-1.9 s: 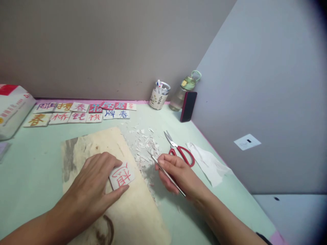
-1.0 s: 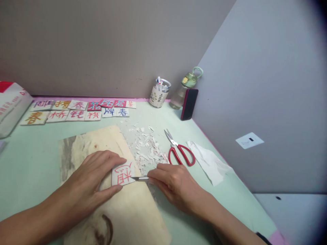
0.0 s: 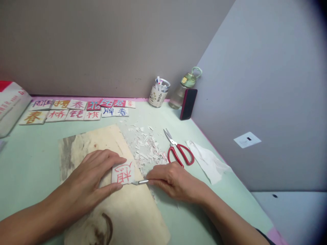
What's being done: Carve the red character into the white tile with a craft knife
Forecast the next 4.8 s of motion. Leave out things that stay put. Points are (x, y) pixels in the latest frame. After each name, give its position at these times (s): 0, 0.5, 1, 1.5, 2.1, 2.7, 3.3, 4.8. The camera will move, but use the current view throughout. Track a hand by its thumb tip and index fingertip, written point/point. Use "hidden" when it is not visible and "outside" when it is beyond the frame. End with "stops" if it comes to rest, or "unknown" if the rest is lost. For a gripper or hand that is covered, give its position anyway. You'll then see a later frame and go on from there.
white tile with red character 想: (123, 174) (120, 174) (118, 178) stops
silver craft knife: (148, 181) (151, 176) (150, 174) (148, 177) (147, 180) (148, 178) (146, 185) (144, 180)
left hand: (122, 180)/(126, 164) (120, 186)/(127, 158) (116, 185)/(128, 163) (119, 186)/(128, 163) (120, 186)/(128, 164) (122, 188)/(127, 165) (123, 186)/(126, 166) (126, 186)/(126, 169)
right hand: (149, 182)/(148, 188) (151, 175)/(150, 182) (151, 173)/(150, 180) (148, 178)/(151, 187) (147, 181)/(154, 190) (150, 181)/(145, 182) (149, 190)/(136, 183) (152, 190)/(138, 181)

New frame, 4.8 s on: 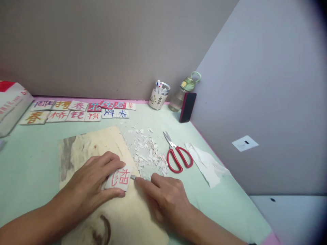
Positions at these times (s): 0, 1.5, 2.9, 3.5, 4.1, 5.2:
white tile with red character 想: (118, 179) (118, 179) (117, 180) (117, 181) (117, 181) (124, 183)
silver craft knife: (143, 182) (142, 177) (149, 173) (144, 178) (144, 181) (154, 173)
left hand: (125, 188)/(125, 171) (124, 187)/(125, 171) (122, 190)/(126, 172) (120, 189)/(126, 171) (119, 191)/(126, 171) (122, 186)/(126, 194)
right hand: (151, 192)/(137, 182) (147, 181)/(136, 177) (151, 176)/(143, 168) (152, 177)/(146, 181) (153, 180)/(144, 181) (154, 178)/(146, 173)

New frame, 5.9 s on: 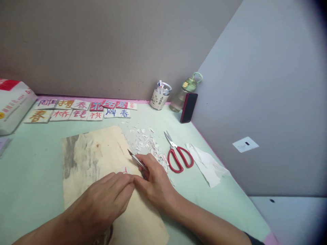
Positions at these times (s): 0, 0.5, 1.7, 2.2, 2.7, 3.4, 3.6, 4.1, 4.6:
white tile with red character 想: (125, 173) (121, 182) (123, 181) (123, 181) (123, 181) (121, 181) stops
silver craft knife: (140, 163) (144, 166) (147, 183) (146, 184) (147, 189) (148, 187) (144, 193) stops
left hand: (126, 189)/(134, 188) (132, 231)/(131, 242) (121, 188)/(127, 179) (122, 188)/(128, 174) (122, 189)/(127, 174) (120, 190)/(128, 168) stops
right hand: (134, 176)/(131, 160) (145, 169)/(137, 168) (156, 179)/(148, 185) (153, 183)/(147, 187) (153, 196)/(145, 187) (156, 193)/(145, 186) (151, 199)/(139, 189) (152, 197)/(139, 190) (151, 199)/(139, 192)

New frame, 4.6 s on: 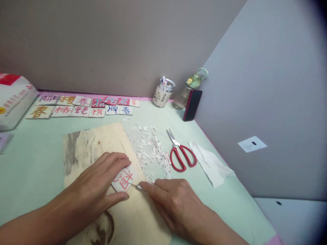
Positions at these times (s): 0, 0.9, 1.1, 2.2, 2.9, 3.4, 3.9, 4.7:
silver craft knife: (145, 190) (143, 190) (142, 190) (144, 183) (147, 180) stops
left hand: (124, 188)/(131, 166) (124, 190)/(119, 178) (124, 189)/(119, 178) (129, 186)/(119, 174) (123, 189)/(121, 176) stops
right hand: (153, 198)/(141, 190) (150, 199)/(140, 184) (151, 197)/(140, 184) (150, 190)/(140, 180) (156, 181)/(146, 182) (152, 180)/(146, 185) (153, 182)/(146, 185) (149, 179)/(148, 184)

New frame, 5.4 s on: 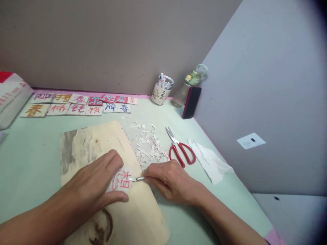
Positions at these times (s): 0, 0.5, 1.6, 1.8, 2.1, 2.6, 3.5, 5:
silver craft knife: (146, 178) (147, 179) (147, 182) (147, 181) (146, 182) (152, 168) (148, 175) (148, 178)
right hand: (146, 180)/(145, 184) (146, 181)/(145, 185) (146, 184)/(147, 189) (146, 183)/(149, 190) (147, 183)/(150, 189) (148, 167)/(154, 173) (156, 175)/(151, 181) (155, 175)/(152, 184)

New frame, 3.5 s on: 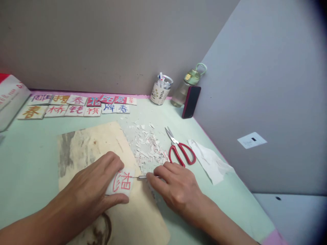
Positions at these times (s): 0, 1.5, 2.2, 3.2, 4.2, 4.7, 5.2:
white tile with red character 想: (120, 182) (120, 183) (120, 182) (120, 185) (126, 185) (128, 191) (125, 187)
silver craft knife: (147, 177) (147, 179) (148, 181) (154, 169) (145, 175) stops
left hand: (122, 191)/(120, 176) (121, 192)/(120, 177) (121, 192)/(121, 175) (125, 188)/(126, 173) (131, 183)/(128, 180) (133, 189)/(129, 187) (130, 185)/(126, 181)
right hand: (155, 176)/(150, 182) (154, 177)/(151, 185) (153, 178)/(150, 185) (141, 183)/(149, 182) (132, 194)/(141, 189) (142, 192)/(145, 192) (135, 194)/(139, 194)

